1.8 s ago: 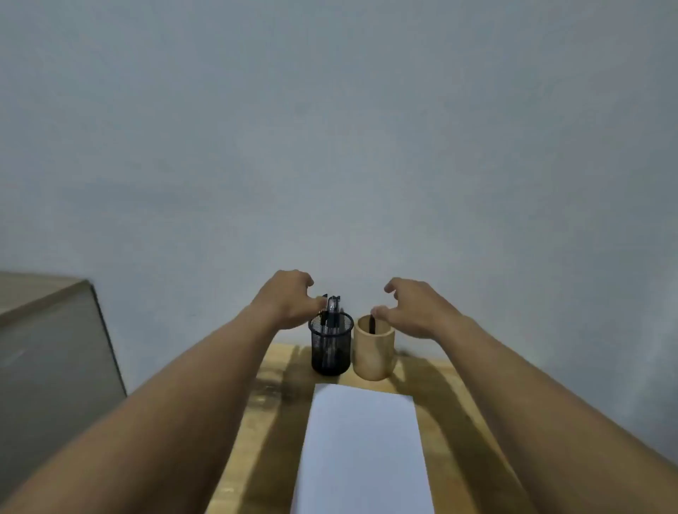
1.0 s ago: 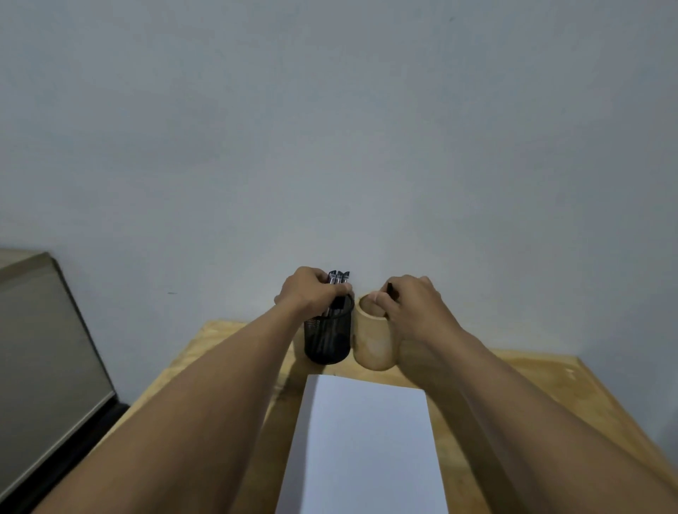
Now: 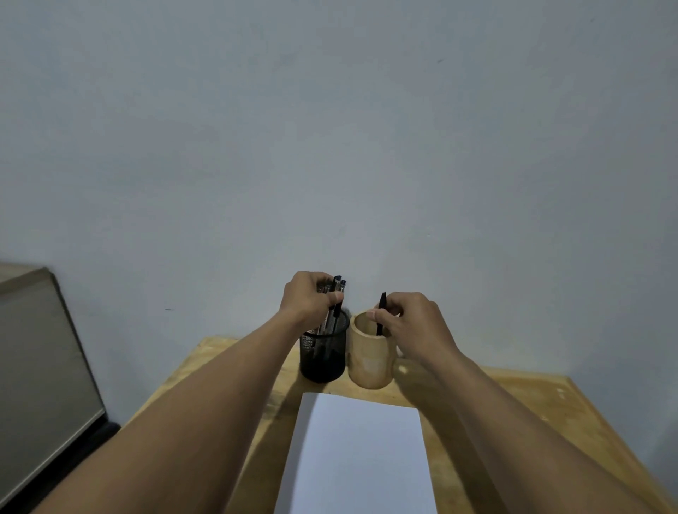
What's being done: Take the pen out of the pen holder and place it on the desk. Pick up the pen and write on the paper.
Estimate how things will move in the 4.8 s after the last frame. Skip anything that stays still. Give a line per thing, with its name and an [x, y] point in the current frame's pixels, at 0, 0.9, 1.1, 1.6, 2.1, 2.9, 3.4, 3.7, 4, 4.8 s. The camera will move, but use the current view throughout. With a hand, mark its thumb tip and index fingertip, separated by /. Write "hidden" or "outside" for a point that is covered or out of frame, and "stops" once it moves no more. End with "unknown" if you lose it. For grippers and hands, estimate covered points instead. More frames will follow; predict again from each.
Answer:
black ballpoint pen: [381, 317] [307, 296] [255, 356] [225, 452] [198, 467] [202, 474] [220, 454] [227, 407] [287, 342] [400, 342]
bunch of clear gel pens: [328, 313] [234, 291] [188, 349] [155, 442] [148, 459] [149, 455] [129, 468] stops
left hand: [340, 294]/[338, 288] [260, 254]/[256, 249] [221, 307]/[217, 302] [202, 399]/[189, 395] [203, 413]/[191, 376] [187, 421]/[184, 394] [198, 478]/[190, 490] [192, 411]/[199, 391] [262, 381]/[261, 351] [283, 353]/[288, 367]
right hand: [371, 309]/[374, 319] [302, 261]/[310, 260] [251, 314]/[264, 318] [227, 405]/[247, 408] [199, 450]/[214, 445] [222, 431]/[225, 424] [243, 434]/[227, 441] [239, 408]/[244, 405] [280, 347]/[281, 349] [376, 323]/[375, 339]

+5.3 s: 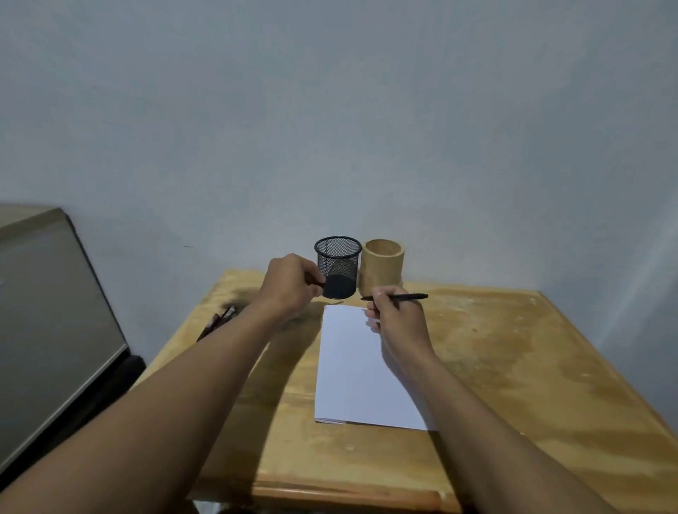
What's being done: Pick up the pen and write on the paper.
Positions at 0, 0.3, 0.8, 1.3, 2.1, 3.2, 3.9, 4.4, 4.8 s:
black ballpoint pen: [395, 298] [399, 306] [406, 303] [373, 286] [371, 293] [377, 292] [393, 285] [405, 286] [409, 276]
black pen cap: [321, 284] [346, 300] [345, 306] [345, 306] [345, 306] [345, 306] [345, 306] [354, 305] [352, 288]
left hand: [317, 292]/[322, 283] [332, 301]/[340, 299] [337, 317]/[332, 322] [340, 340]/[332, 331] [340, 340]/[331, 311] [340, 340]/[331, 312] [341, 341]/[332, 315] [341, 299]/[342, 304] [343, 291]/[347, 288]
right hand: [378, 291]/[369, 296] [384, 300]/[375, 304] [390, 298]/[382, 308] [350, 294]/[346, 307] [348, 300]/[350, 313] [356, 301]/[358, 314] [364, 294]/[365, 304] [385, 287]/[383, 293] [387, 276]/[388, 278]

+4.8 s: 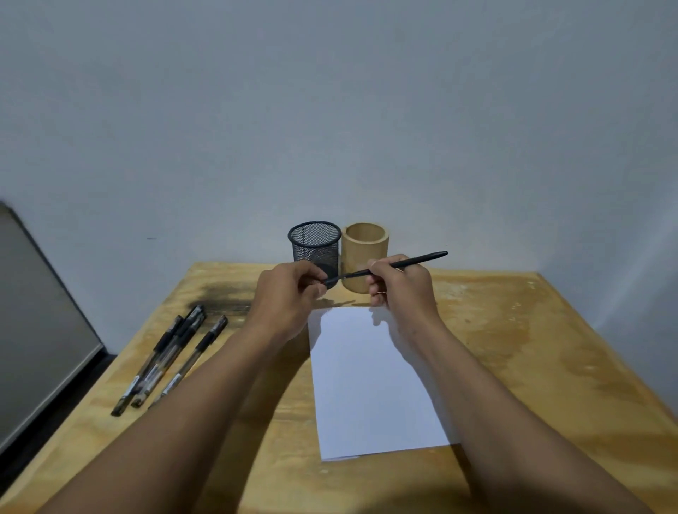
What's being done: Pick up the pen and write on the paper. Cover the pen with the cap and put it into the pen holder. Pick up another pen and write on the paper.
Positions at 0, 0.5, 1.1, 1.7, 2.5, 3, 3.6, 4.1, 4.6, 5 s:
black ballpoint pen: [394, 265] [394, 259] [373, 254] [394, 187] [356, 226] stops
clear gel pen with black grip: [192, 360] [192, 360] [192, 360] [192, 360] [192, 360] [192, 360] [192, 377] [268, 256] [361, 250] [387, 242]
black pen cap: [331, 280] [352, 270] hidden hidden hidden hidden hidden hidden hidden hidden
left hand: [320, 285]/[324, 281] [341, 274]/[351, 272] [357, 244]/[368, 247] [380, 268]/[359, 251] [370, 270]/[357, 249] [201, 351]/[194, 332] [177, 378]/[183, 376] [243, 285]/[233, 259] [305, 263]/[309, 255] [291, 264]/[295, 279]
right hand: [369, 265]/[370, 268] [364, 257]/[365, 270] [374, 258]/[369, 248] [402, 169]/[404, 171] [387, 218]/[380, 215] [249, 295]/[240, 295] [212, 352]/[204, 361] [268, 257]/[268, 268] [327, 248]/[327, 253] [356, 241]/[352, 248]

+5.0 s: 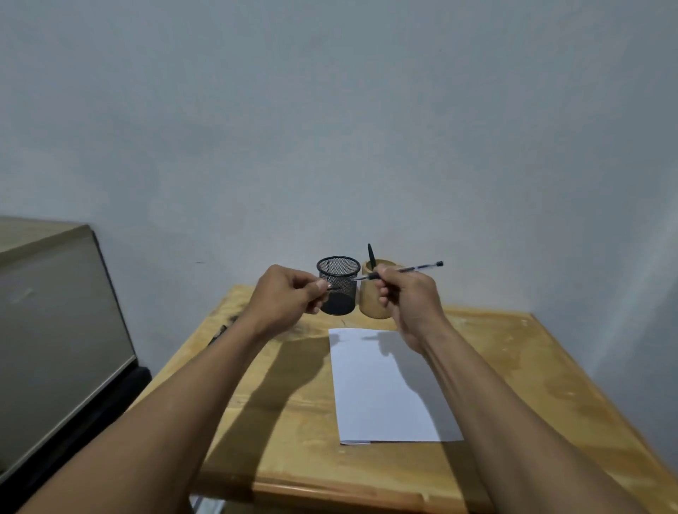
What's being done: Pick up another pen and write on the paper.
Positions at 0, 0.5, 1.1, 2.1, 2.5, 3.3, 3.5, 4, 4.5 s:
clear gel pen with black grip: [398, 271] [400, 306] [374, 306] [362, 314] [363, 314] [373, 312] [390, 305] [402, 301] [401, 287]
clear pen cap with black clip: [331, 287] [330, 313] [335, 320] [335, 320] [335, 320] [335, 320] [335, 320] [337, 311] [358, 295]
left hand: [324, 286]/[326, 297] [329, 312]/[330, 311] [336, 336]/[333, 332] [336, 346]/[332, 334] [336, 345]/[332, 334] [335, 346]/[332, 338] [323, 322]/[326, 326] [332, 309]/[332, 313] [348, 292]/[354, 293]
right hand: [374, 271]/[371, 275] [381, 306]/[372, 312] [356, 308]/[351, 321] [346, 323]/[350, 335] [349, 323]/[350, 333] [357, 324]/[361, 335] [370, 310]/[371, 313] [384, 304]/[383, 307] [391, 283]/[391, 288]

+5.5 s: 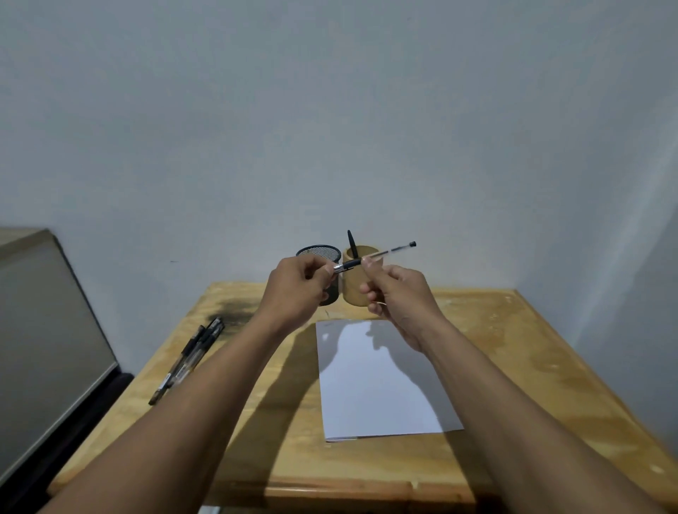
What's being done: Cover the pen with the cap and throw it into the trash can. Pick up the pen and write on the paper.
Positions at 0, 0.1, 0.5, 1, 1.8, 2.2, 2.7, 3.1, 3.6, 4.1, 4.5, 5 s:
clear gel pen with black grip: [371, 258] [375, 260] [409, 270] [637, 317] outside hidden hidden hidden hidden hidden hidden hidden
clear gel pen with white label: hidden hidden hidden hidden hidden hidden hidden hidden hidden hidden [215, 348] [245, 327]
clear pen cap with black clip: [338, 269] [342, 270] [392, 267] [620, 296] outside hidden hidden hidden hidden hidden hidden hidden
left hand: [329, 265]/[337, 273] [333, 264]/[338, 274] [383, 254]/[386, 260] [590, 345]/[570, 332] [671, 436]/[612, 388] [673, 441]/[614, 393] [645, 430]/[588, 407] [436, 331]/[418, 322] [200, 362]/[195, 365] [195, 363]/[187, 365] [207, 364]/[201, 368] [222, 330]/[230, 322]
right hand: [364, 258]/[363, 278] [370, 258]/[374, 279] [407, 270]/[403, 264] [647, 325]/[636, 327] outside outside outside [525, 326]/[523, 326] [277, 322]/[274, 318] [220, 346]/[207, 336] [222, 342]/[209, 339] [264, 326]/[256, 325]

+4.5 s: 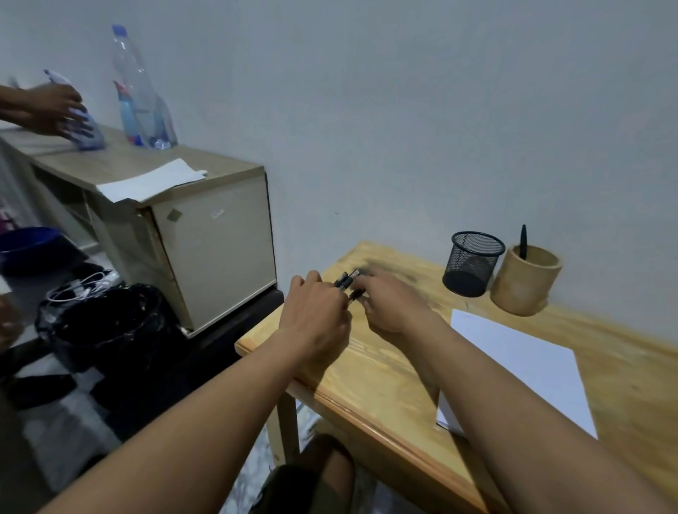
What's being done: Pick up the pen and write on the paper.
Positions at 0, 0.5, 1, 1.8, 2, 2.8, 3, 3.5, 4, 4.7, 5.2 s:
clear gel pen with white label: [355, 296] [386, 288] [506, 237] [569, 266] [589, 277] [551, 306] [521, 302] [506, 307] [503, 309] [508, 309] [512, 310]
clear pen cap with black clip: hidden hidden [463, 261] [505, 271] [472, 277] [479, 307] [474, 305] stops
left hand: [348, 306]/[341, 308] [369, 283]/[376, 278] [456, 262]/[458, 259] [500, 261]/[498, 280] [466, 272]/[467, 280] [465, 302]/[465, 301] [462, 332]/[457, 318] [457, 333]/[456, 309] stops
right hand: [362, 293]/[352, 287] [403, 293]/[396, 289] [486, 246]/[482, 250] [547, 261]/[543, 262] [559, 273]/[552, 278] [520, 302]/[515, 311] [490, 299]/[482, 309] [474, 304]/[476, 319] [473, 307]/[473, 322] [478, 309]/[477, 324] [483, 310]/[480, 326]

